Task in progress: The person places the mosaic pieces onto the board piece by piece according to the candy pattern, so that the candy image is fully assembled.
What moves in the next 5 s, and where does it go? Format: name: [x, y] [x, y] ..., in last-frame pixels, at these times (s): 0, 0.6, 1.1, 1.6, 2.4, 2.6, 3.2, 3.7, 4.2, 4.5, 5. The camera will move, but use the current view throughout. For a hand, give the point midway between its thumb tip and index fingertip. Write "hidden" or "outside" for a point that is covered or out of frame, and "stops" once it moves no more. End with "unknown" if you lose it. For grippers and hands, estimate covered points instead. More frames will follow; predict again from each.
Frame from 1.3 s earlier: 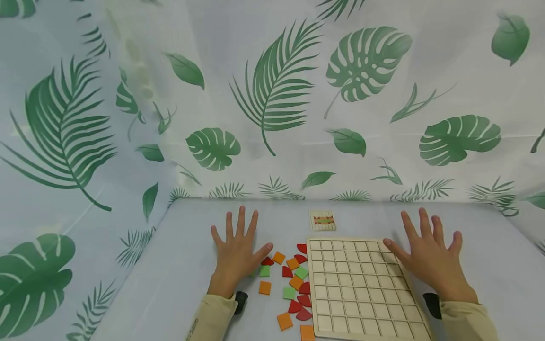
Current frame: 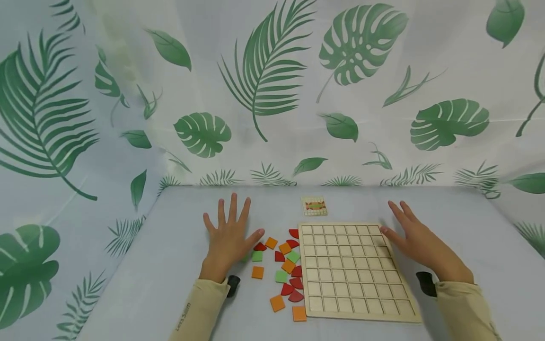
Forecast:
red quarter-circle mosaic piece: [294, 233] [294, 233] [294, 233] [294, 233] [294, 233] [295, 231] [294, 230] [306, 220] [318, 215] [325, 216] [362, 230]
right hand: [394, 216] [389, 215] [398, 249] [396, 257] [396, 257] [395, 258] [395, 257] [396, 257] [402, 260] stops

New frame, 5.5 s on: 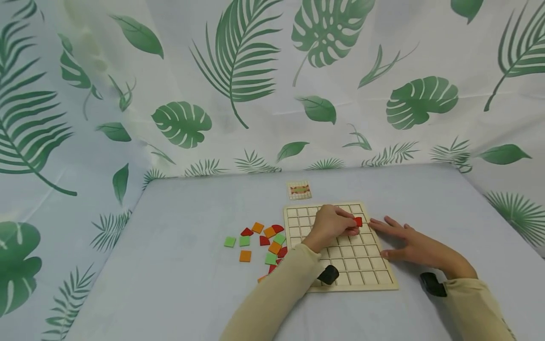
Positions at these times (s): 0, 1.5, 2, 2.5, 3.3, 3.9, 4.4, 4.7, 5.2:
orange square mosaic piece: hidden hidden hidden [257, 226] [257, 226] [256, 221] [266, 199] [283, 197] [315, 202]
left hand: [365, 221] [369, 229] [324, 209] [251, 208] [265, 224] [265, 223] [276, 198] [292, 197] [324, 200]

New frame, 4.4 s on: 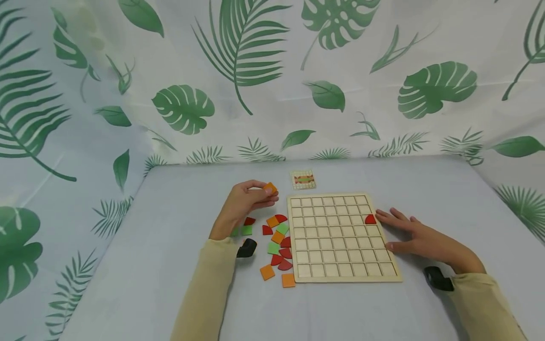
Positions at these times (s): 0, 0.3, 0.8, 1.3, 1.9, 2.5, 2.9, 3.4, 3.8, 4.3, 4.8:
orange square mosaic piece: [271, 189] [289, 188] [321, 193] [353, 208] [370, 224] [373, 230] stops
left hand: [280, 189] [297, 188] [330, 192] [359, 207] [375, 226] [373, 232] [372, 231] [382, 234] [351, 206] [321, 203] [289, 195]

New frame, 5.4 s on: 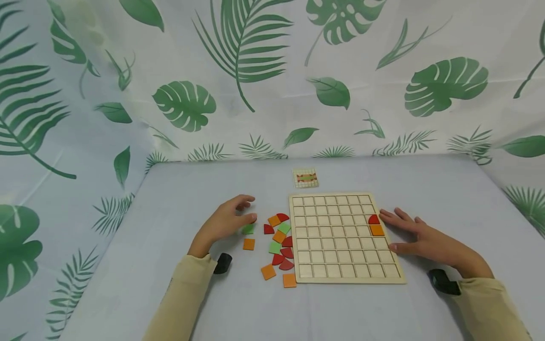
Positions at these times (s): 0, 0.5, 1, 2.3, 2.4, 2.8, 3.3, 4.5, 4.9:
red quarter-circle mosaic piece: hidden [251, 218] [250, 215] [268, 205] [272, 205] [283, 202] [315, 184] [376, 233] [379, 241]
left hand: [266, 208] [262, 218] [264, 218] [274, 207] [277, 208] [290, 203] [319, 185] [380, 230] [386, 238]

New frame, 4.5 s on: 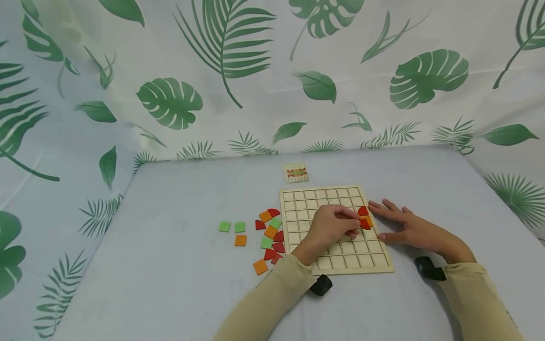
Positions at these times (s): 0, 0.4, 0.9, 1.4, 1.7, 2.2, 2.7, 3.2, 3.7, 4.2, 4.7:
left hand: [369, 221] [374, 229] [374, 228] [373, 229] [373, 229] [372, 227] [358, 206] [299, 189] [276, 186] [254, 204] [248, 216]

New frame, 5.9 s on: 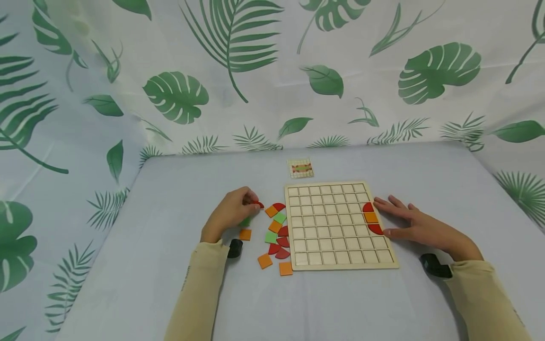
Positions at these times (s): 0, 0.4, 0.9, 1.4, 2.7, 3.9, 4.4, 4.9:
red quarter-circle mosaic piece: [258, 204] [275, 190] [292, 172] [318, 169] [357, 207] stops
left hand: [268, 206] [282, 186] [298, 167] [325, 166] [364, 204] [360, 204] stops

